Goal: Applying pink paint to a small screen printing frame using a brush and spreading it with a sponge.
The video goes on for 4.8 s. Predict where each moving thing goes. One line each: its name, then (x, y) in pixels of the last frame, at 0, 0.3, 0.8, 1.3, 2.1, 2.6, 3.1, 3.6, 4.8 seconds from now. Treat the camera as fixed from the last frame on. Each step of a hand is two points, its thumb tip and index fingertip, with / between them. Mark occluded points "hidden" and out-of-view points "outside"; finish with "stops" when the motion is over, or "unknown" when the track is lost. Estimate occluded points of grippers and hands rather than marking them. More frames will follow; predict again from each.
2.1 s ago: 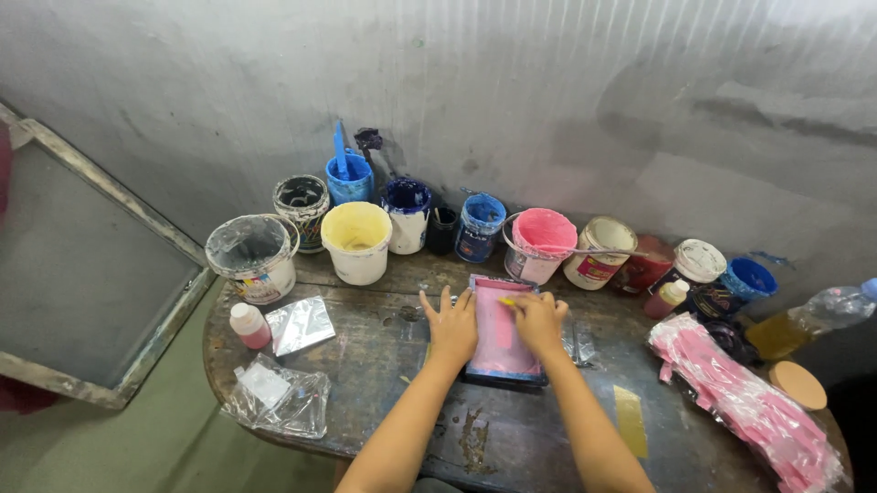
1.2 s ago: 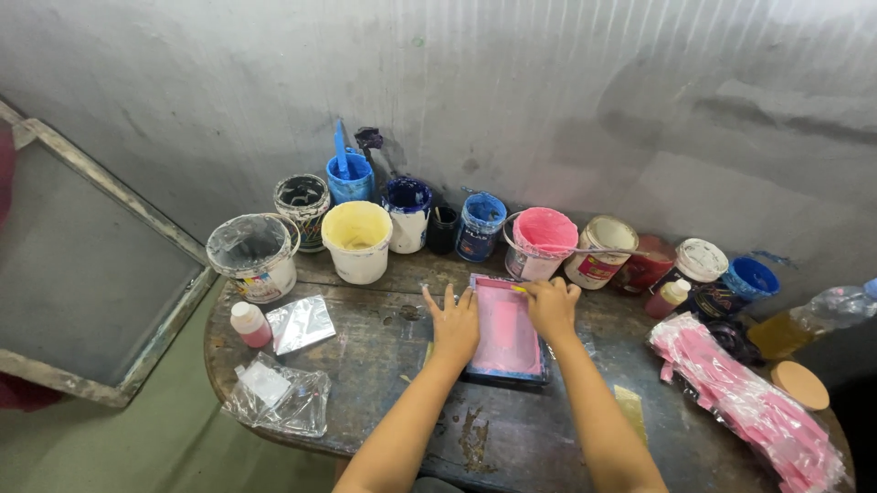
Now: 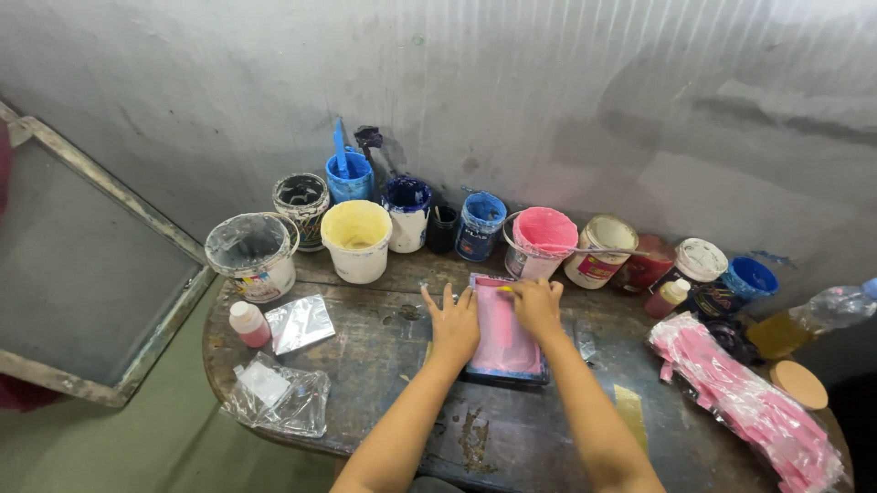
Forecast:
yellow sponge squeegee: (510, 290) (502, 306) (506, 371) (537, 328) (507, 310) (519, 342) (552, 347) stops
left hand: (468, 313)/(474, 297) (469, 313)/(474, 296) (468, 312)/(473, 297) (468, 314)/(474, 310) (468, 324)/(473, 317) (435, 312)/(442, 303) (443, 321)/(448, 303) (443, 325)/(451, 300) (447, 327)/(453, 302)
right hand: (512, 294)/(503, 291) (512, 313)/(499, 311) (513, 363)/(501, 363) (537, 320)/(538, 312) (505, 324)/(509, 318) (517, 358)/(515, 359) (552, 332)/(551, 324) (545, 335)/(545, 325) (542, 337)/(545, 328)

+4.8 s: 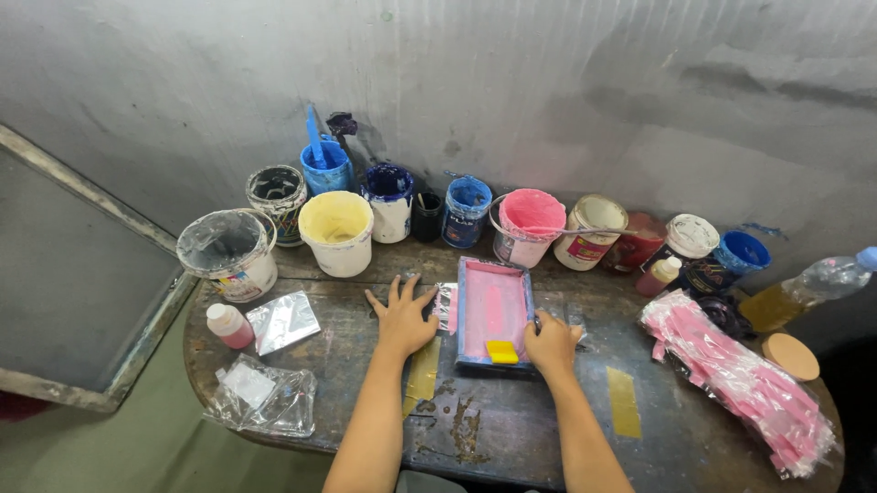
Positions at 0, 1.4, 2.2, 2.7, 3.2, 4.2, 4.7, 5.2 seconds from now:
small screen printing frame with pink mesh: (495, 314) (538, 318) (534, 319) stops
yellow sponge squeegee: (503, 352) (503, 352) (503, 352) (503, 352) (503, 352) (503, 352) (503, 352) (565, 358)
left hand: (432, 319)/(437, 292) (423, 315)/(432, 285) (423, 317)/(430, 295) (417, 312)/(430, 292) (417, 312)/(430, 294) (421, 313)/(430, 295) (421, 311)/(428, 292) (464, 321)/(468, 302)
right hand: (531, 323)/(534, 313) (576, 331)/(579, 321) (573, 329)/(575, 318) (572, 328)/(575, 316) (573, 326)/(576, 317) (570, 325)/(573, 315) (592, 312)/(596, 311) (544, 376)/(540, 349)

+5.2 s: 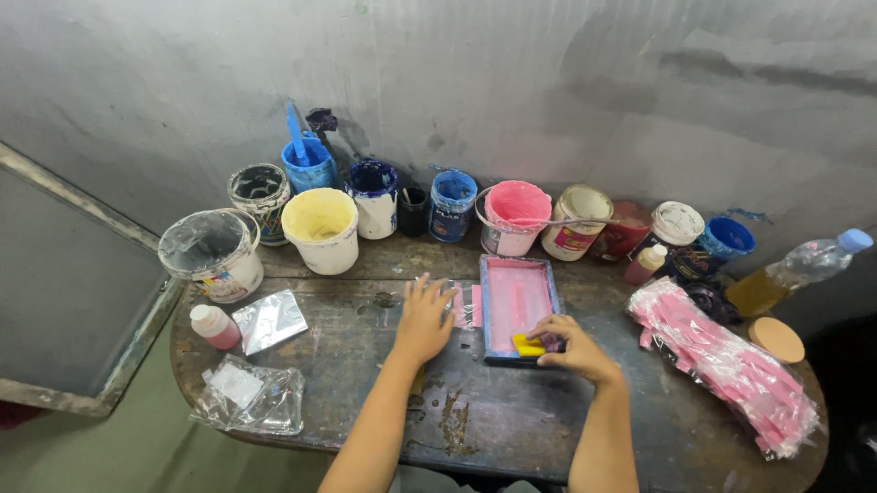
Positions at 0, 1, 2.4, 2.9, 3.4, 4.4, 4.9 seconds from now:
yellow sponge squeegee: (529, 345) (528, 318) (534, 296) (533, 279) (540, 330) (519, 306) (530, 326)
left hand: (453, 314)/(456, 294) (491, 315)/(487, 303) (490, 315)/(488, 305) stops
right hand: (534, 366)/(529, 339) (533, 318)/(529, 313) (543, 298)/(537, 296) (545, 280)/(533, 278) (550, 337)/(543, 332) (529, 311)/(516, 307) (537, 331)/(524, 328)

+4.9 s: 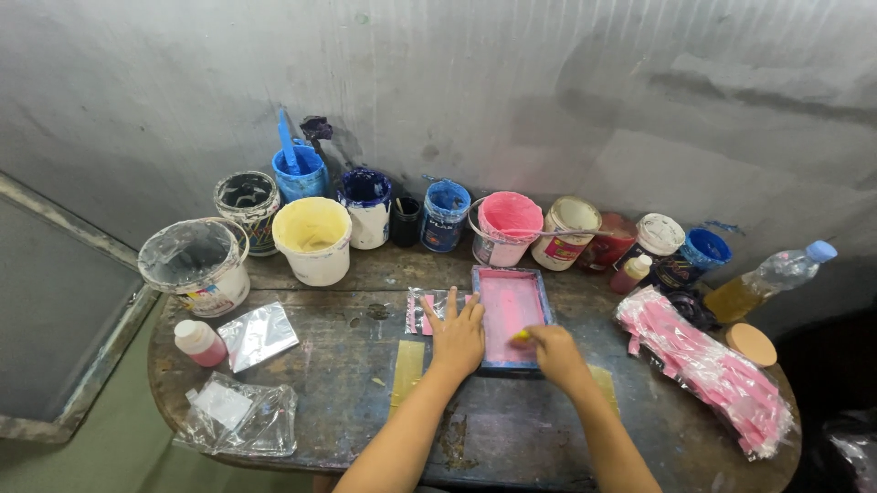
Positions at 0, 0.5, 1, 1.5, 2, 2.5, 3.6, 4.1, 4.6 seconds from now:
yellow sponge squeegee: (522, 336) (507, 281) (509, 319) (515, 343) (513, 304) (486, 283) (511, 295) (501, 282) (502, 307)
left hand: (478, 323)/(480, 318) (479, 324)/(478, 316) (480, 324)/(479, 316) (476, 304)/(481, 293) (483, 308)/(478, 274) (483, 313)/(469, 274) (481, 332)/(474, 295) (492, 362)/(484, 323) (500, 370)/(482, 312)
right hand: (530, 341)/(517, 338) (517, 282)/(502, 276) (524, 321)/(505, 316) (529, 345)/(512, 343) (520, 305)/(510, 303) (496, 284)/(481, 279) (521, 298)/(507, 295) (514, 284)/(498, 278) (510, 308)/(499, 306)

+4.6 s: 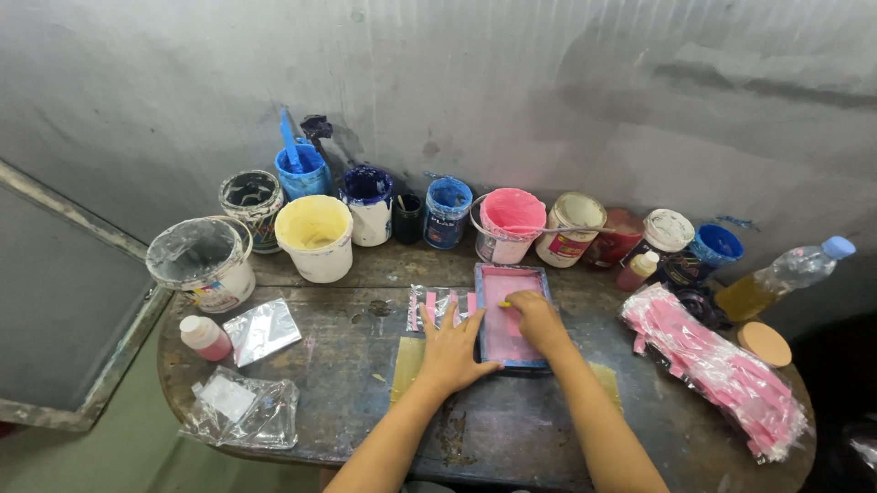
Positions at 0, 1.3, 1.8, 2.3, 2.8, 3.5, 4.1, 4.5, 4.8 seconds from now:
yellow sponge squeegee: (506, 304) (523, 292) (529, 351) (527, 277) (538, 328) (516, 344) (514, 301) (521, 343) (531, 282)
left hand: (500, 367)/(483, 310) (502, 366)/(481, 332) stops
right hand: (514, 305)/(503, 303) (535, 293)/(519, 290) (550, 362)/(529, 354) (537, 277)/(526, 278) (553, 332)/(536, 328) (524, 352)/(520, 348) (519, 307)/(513, 301) (530, 344)/(520, 345) (535, 288)/(530, 285)

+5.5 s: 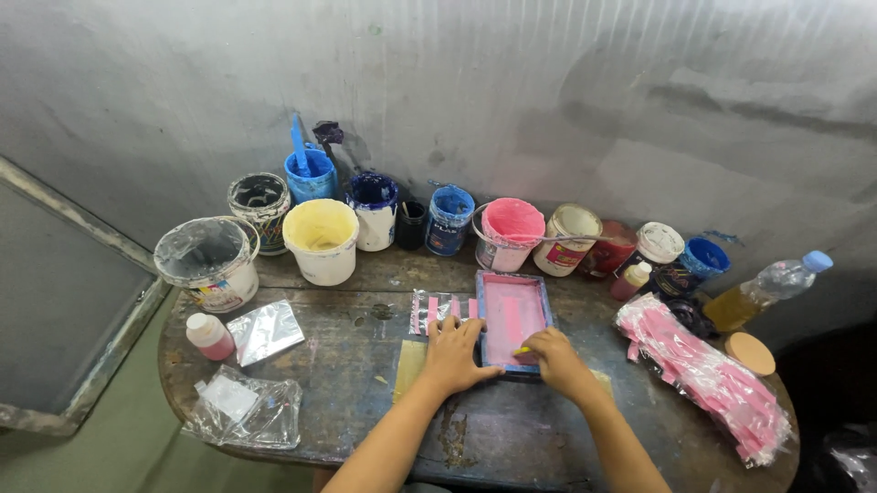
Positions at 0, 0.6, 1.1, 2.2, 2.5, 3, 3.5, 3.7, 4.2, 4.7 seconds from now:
yellow sponge squeegee: (523, 351) (512, 293) (515, 359) (529, 361) (529, 351) (523, 362) stops
left hand: (502, 373)/(483, 332) (500, 372)/(482, 331) (502, 371)/(483, 332) (502, 370)/(481, 338) (501, 371)/(481, 340) (421, 308)/(420, 299) (418, 315)/(419, 298) (421, 316)/(421, 300) stops
right hand: (537, 352)/(522, 352) (520, 293)/(508, 294) (530, 358)/(513, 359) (542, 362)/(530, 361) (536, 359)/(527, 355) (559, 331)/(556, 323) (552, 316)/(552, 305) (552, 319)/(551, 309) stops

